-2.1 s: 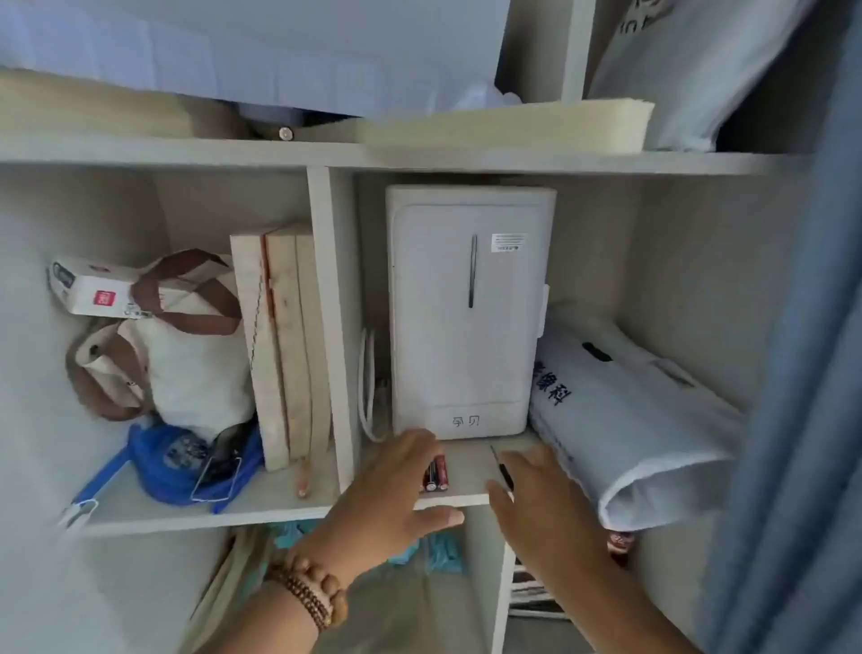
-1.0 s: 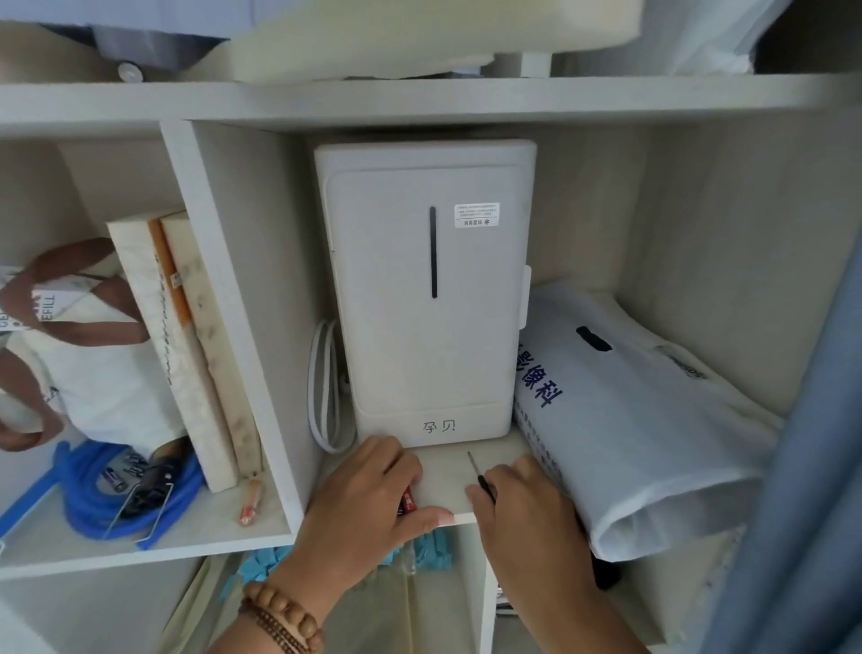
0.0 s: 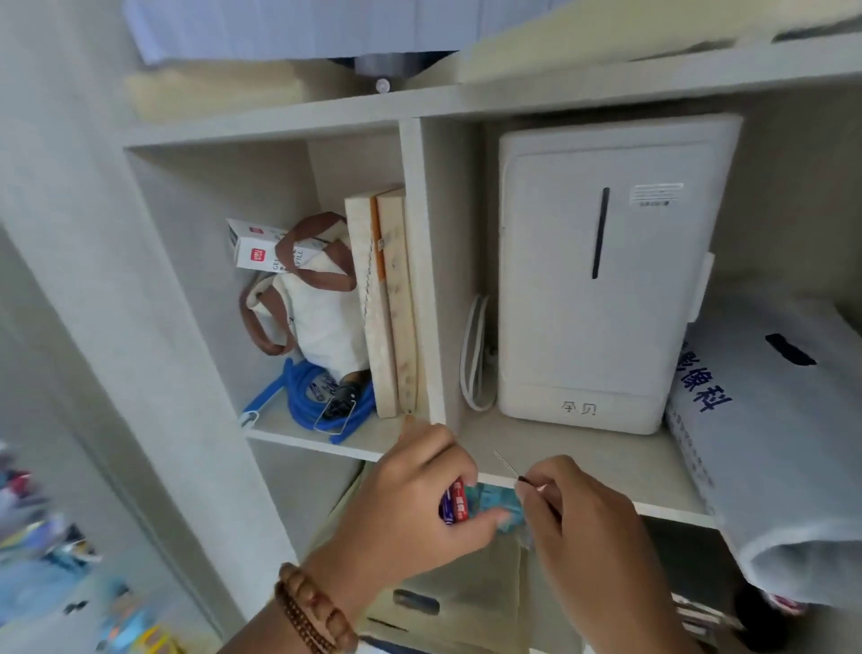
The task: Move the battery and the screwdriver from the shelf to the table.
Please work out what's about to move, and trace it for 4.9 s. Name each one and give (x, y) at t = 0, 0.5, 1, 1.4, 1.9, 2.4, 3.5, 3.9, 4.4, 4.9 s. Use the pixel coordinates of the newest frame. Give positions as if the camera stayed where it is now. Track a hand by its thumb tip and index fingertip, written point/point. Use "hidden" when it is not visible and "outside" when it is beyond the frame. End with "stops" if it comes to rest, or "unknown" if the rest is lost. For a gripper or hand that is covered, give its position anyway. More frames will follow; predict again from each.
bunch of red and blue batteries: (454, 503) (111, 611) outside outside hidden hidden hidden hidden hidden hidden
small black screwdriver: (527, 484) (204, 555) outside outside outside hidden hidden hidden hidden hidden
left hand: (503, 510)/(463, 484) (169, 600)/(121, 586) outside outside unknown
right hand: (514, 482)/(523, 490) (192, 569)/(210, 564) outside outside outside unknown

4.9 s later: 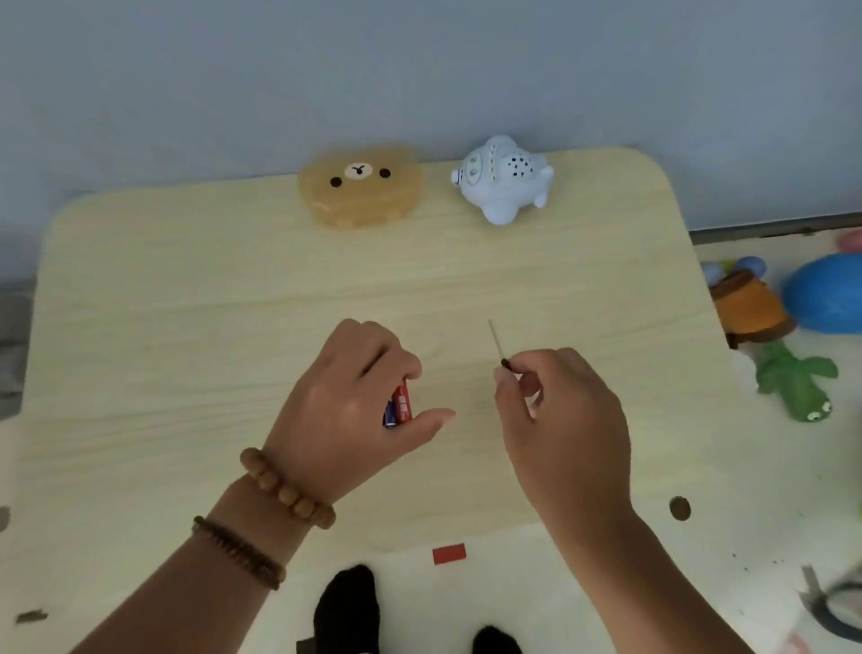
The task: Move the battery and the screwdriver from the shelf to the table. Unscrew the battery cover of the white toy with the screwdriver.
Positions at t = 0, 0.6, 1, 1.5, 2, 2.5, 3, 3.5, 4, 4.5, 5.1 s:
bunch of red and blue batteries: (397, 406) (398, 424) (392, 437) (397, 434) (394, 459) (392, 460) (382, 486) stops
small black screwdriver: (506, 364) (486, 390) (464, 415) (479, 406) (468, 477) (495, 523) (511, 490) (516, 527) (516, 527) (516, 527) (520, 437)
white airplane toy: (502, 178) (502, 178) (502, 178) (502, 178) (502, 178) (502, 178) (502, 178) (502, 178) (499, 195) (487, 435) (467, 426)
white battery cover: hidden hidden hidden hidden hidden hidden hidden hidden hidden (476, 447) (454, 419)
left hand: (444, 403)/(401, 378) (453, 435)/(409, 392) (454, 447)/(411, 398) (460, 448)/(411, 399) (453, 484)/(427, 396) (426, 463)/(413, 405) (421, 492)/(413, 435) (413, 481)/(414, 434) (401, 464)/(402, 390) (491, 472)/(538, 400) (492, 472)/(487, 358)
right hand: (508, 374)/(509, 379) (504, 395)/(510, 396) (503, 395)/(507, 394) (492, 414)/(497, 401) (493, 409)/(508, 398) (483, 412)/(497, 394) (480, 417)/(493, 407) (539, 266)/(564, 223) (511, 230)/(508, 176) (501, 439)/(494, 439) (504, 432)/(526, 417)

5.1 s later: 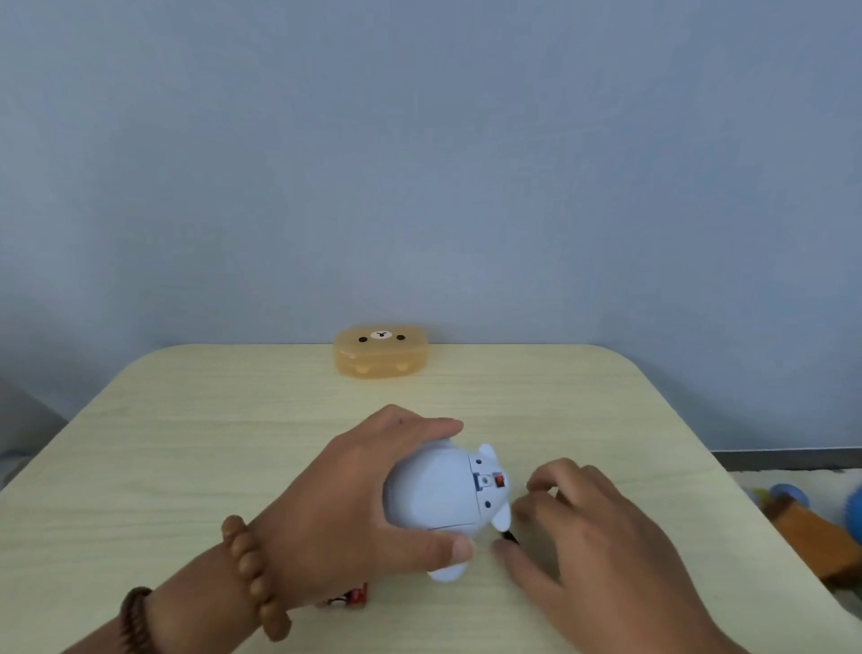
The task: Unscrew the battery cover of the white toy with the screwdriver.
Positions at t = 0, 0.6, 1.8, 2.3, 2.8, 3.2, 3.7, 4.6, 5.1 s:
small black screwdriver: (509, 537) (555, 462) (539, 505) (516, 521) (517, 530) (523, 528) (519, 529) (539, 501) (542, 503)
white airplane toy: (446, 499) (460, 535) (462, 543) (459, 545) (463, 550) (465, 550) (465, 551) (461, 547) (460, 546)
white battery cover: (432, 488) (451, 526) (455, 532) (450, 535) (454, 540) (456, 542) (456, 541) (450, 539) (451, 535)
left hand: (474, 560)/(467, 427) (490, 598)/(485, 477) (492, 605)/(482, 482) (489, 618)/(483, 491) (494, 623)/(487, 490) (494, 622)/(490, 492) (496, 622)/(491, 493) (490, 617)/(494, 501) (491, 615)/(485, 482)
right hand: (499, 569)/(525, 555) (584, 460)/(561, 457) (554, 474)/(536, 490) (503, 483)/(519, 501) (500, 502)/(578, 523) (497, 500)/(562, 513) (498, 513)/(533, 515) (484, 528)/(526, 501) (497, 515)/(525, 499)

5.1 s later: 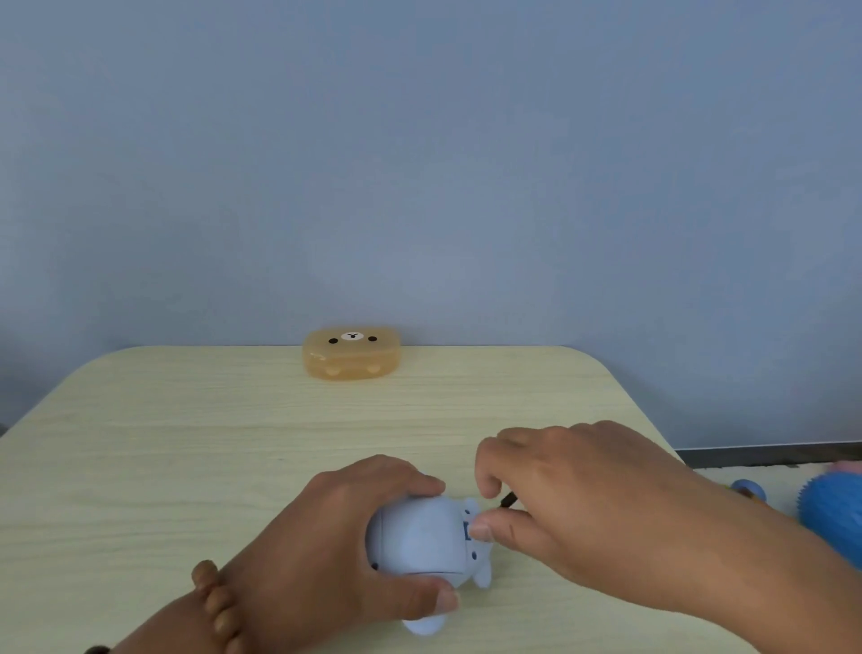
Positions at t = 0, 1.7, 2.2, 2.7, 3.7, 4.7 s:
small black screwdriver: (508, 500) (555, 515) (559, 526) hidden hidden hidden
white airplane toy: (427, 547) hidden hidden (440, 547) (484, 522) (456, 551)
white battery cover: (419, 537) hidden hidden (430, 535) hidden (434, 523)
right hand: (466, 515)/(494, 498) (555, 566)/(568, 546) (528, 555)/(526, 516) (459, 551)/(437, 541) (481, 585)/(452, 532) (469, 598)/(455, 524)

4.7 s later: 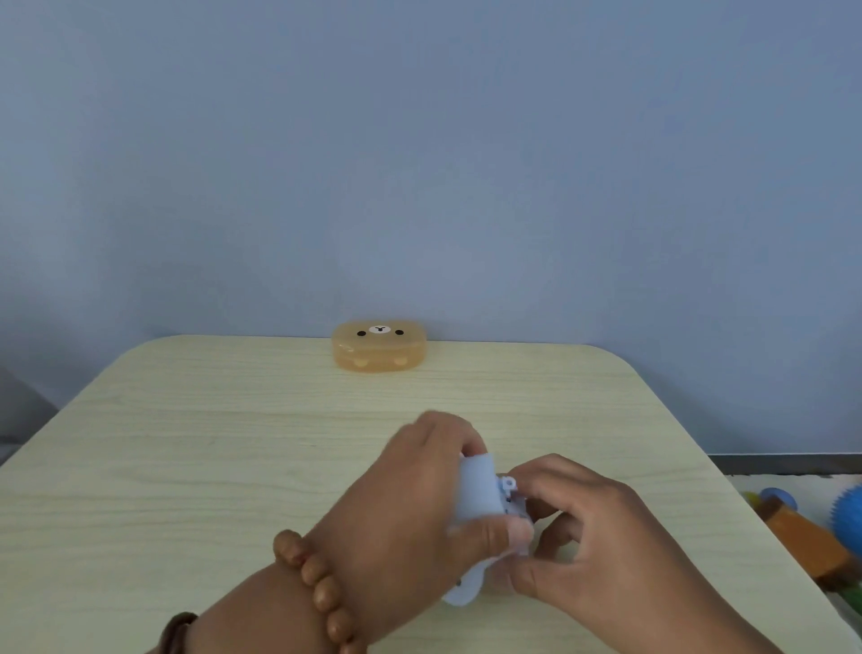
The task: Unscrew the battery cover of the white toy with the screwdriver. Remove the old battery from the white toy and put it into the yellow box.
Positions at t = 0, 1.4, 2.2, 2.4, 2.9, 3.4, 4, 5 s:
white airplane toy: (485, 539) (465, 530) (478, 510) (477, 515) (485, 551) stops
white battery cover: (477, 502) (275, 531) (256, 524) stops
yellow bear-face box: (380, 345) (380, 345) (392, 343) (393, 352) (426, 413) (422, 421) (427, 384) (438, 397)
left hand: (533, 523)/(493, 455) (324, 485)/(252, 470) (383, 364)/(379, 328) (380, 362)/(377, 336) (411, 437)/(418, 377) (409, 454)/(413, 371) (422, 432)/(407, 329) (426, 427)/(427, 335)
right hand: (498, 585)/(484, 513) (496, 591)/(482, 493) (509, 564)/(496, 473) (504, 561)/(488, 476) (541, 568)/(492, 485) (531, 609)/(483, 482) (431, 419)/(421, 344) (465, 363)/(436, 356)

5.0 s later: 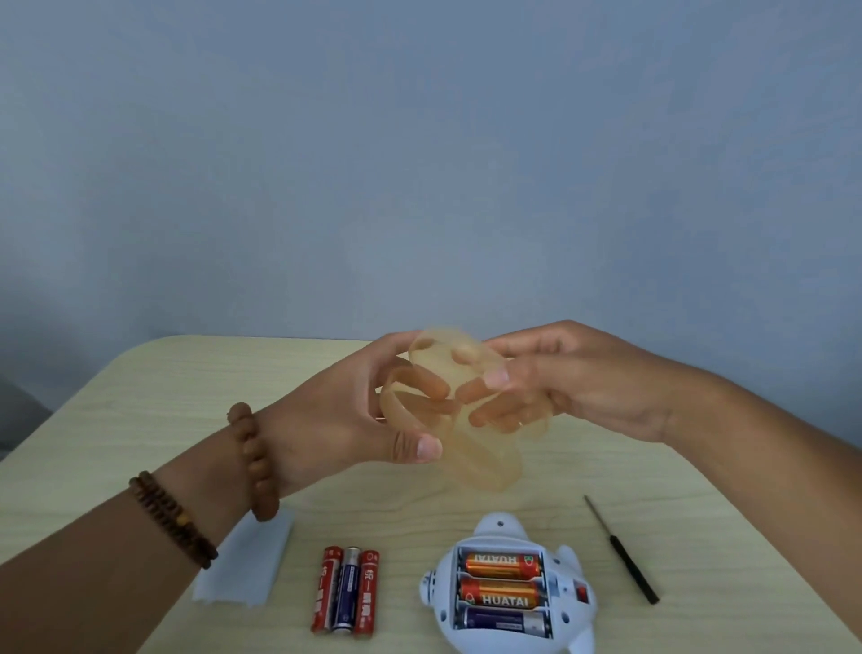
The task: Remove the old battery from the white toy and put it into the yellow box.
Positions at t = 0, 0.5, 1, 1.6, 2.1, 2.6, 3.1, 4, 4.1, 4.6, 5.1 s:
white airplane toy: (506, 592) (506, 592) (506, 592) (506, 592) (517, 610) (536, 605) (543, 629) (516, 603) (508, 597) stops
yellow bear-face box: (458, 411) (450, 426) (448, 455) (456, 447) stops
orange Huatai battery: (501, 564) (501, 564) (501, 564) (501, 564) (501, 564) hidden hidden (492, 519) (512, 500) (398, 472) (396, 475)
left hand: (445, 447)/(445, 341) (438, 487)/(418, 425) (434, 526)/(406, 493) (429, 514)/(415, 472) (530, 558)/(523, 530) (555, 566)/(536, 527) (564, 552)/(543, 533) (556, 515)/(549, 500) (516, 454)/(517, 440) (429, 436)/(419, 435) (426, 459)/(406, 445)
right hand: (488, 375)/(455, 365) (450, 340)/(461, 364) (432, 397)/(442, 392) (515, 496)/(506, 404) outside/(513, 541) outside/(510, 535) outside/(517, 551) outside/(517, 543) outside/(516, 543) outside/(512, 539) outside/(512, 535)

